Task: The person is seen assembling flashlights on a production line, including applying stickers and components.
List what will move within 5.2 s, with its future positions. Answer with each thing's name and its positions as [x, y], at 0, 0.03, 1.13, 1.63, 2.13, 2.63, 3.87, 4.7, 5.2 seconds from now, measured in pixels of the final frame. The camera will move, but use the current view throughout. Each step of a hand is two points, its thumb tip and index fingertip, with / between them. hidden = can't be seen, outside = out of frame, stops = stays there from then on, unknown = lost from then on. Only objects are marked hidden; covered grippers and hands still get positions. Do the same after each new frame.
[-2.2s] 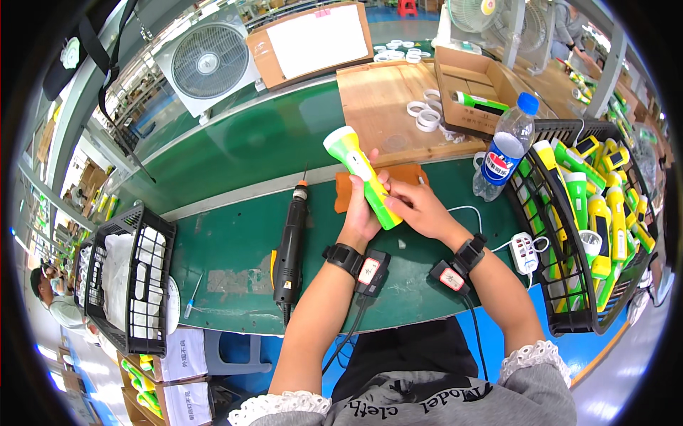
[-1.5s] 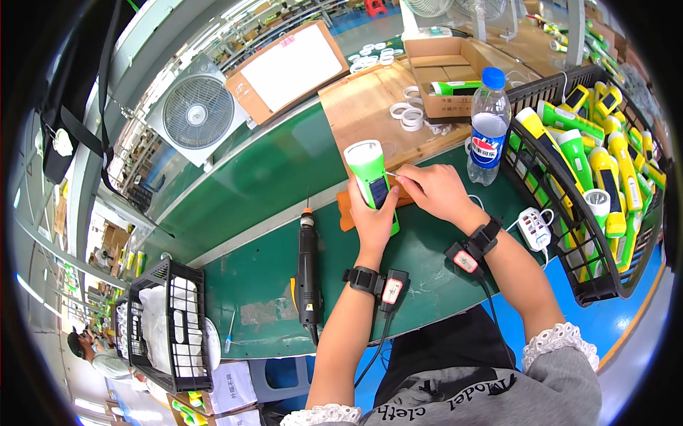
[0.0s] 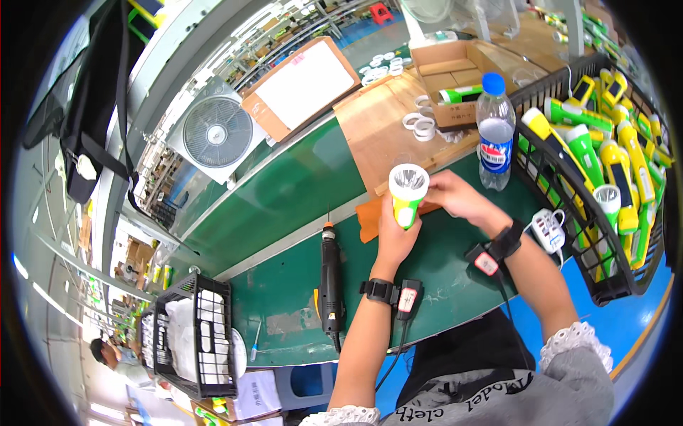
green and yellow flashlight with solar panel: [407, 198] [408, 196] [377, 208] [378, 195] [392, 196] outside hidden hidden hidden
left hand: [421, 213]/[403, 189] [420, 211]/[401, 190] [355, 201]/[380, 178] [365, 197]/[369, 181] [386, 199]/[383, 182] [358, 198]/[369, 215] [367, 200]/[375, 211] [380, 194]/[396, 185] [378, 196]/[388, 193]
right hand: [422, 194]/[417, 199] [421, 194]/[417, 198] [404, 258]/[415, 235] [410, 207]/[416, 213] [407, 224]/[405, 219] [537, 33]/[531, 32] [572, 95]/[563, 141] [394, 197]/[396, 209] [391, 200]/[387, 208]

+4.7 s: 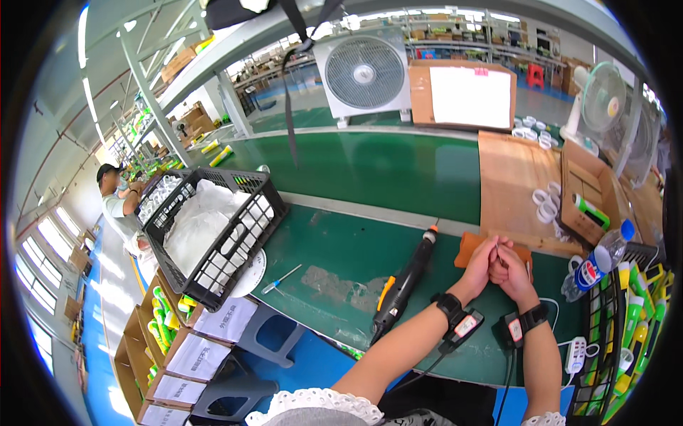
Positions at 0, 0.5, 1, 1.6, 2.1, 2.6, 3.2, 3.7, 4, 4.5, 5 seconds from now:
right hand: [502, 247]/[497, 258] [498, 248]/[491, 252] [495, 251]/[487, 255] [495, 250]/[487, 250] stops

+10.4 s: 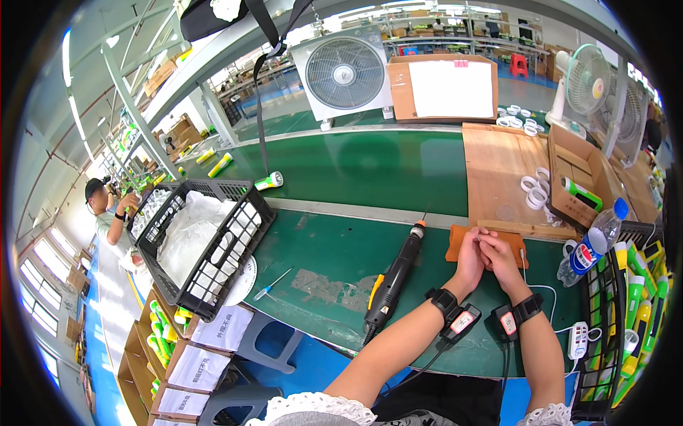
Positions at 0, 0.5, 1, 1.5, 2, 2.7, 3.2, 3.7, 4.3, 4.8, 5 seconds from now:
left hand: [474, 229]/[485, 233] [475, 229]/[486, 232] [475, 230]/[486, 232] [475, 229]/[487, 231] [476, 230]/[486, 232] [476, 229]/[487, 232] [476, 229]/[487, 232] [475, 229]/[486, 232] [479, 230]/[489, 232] [384, 181]/[383, 178] [298, 200]/[294, 194]

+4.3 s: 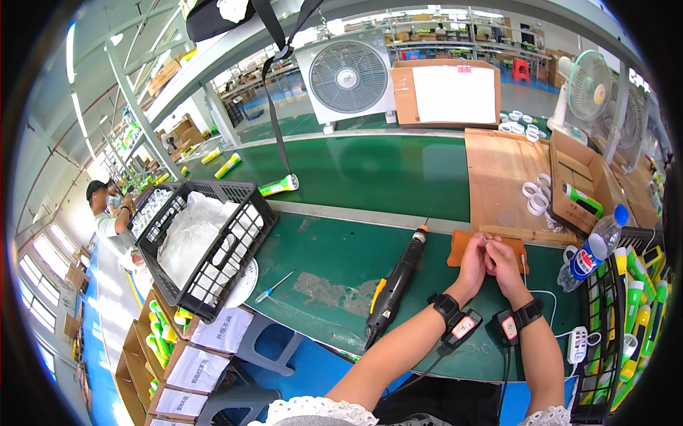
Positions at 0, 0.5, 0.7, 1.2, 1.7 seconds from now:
left hand: [482, 236]/[491, 239] [387, 186]/[386, 183] [300, 204]/[296, 197] [292, 213]/[291, 174] [294, 205]/[287, 187]
right hand: [490, 243]/[480, 248] [495, 246]/[485, 250] [485, 246]/[474, 251] [477, 249]/[468, 253] [475, 248]/[465, 251]

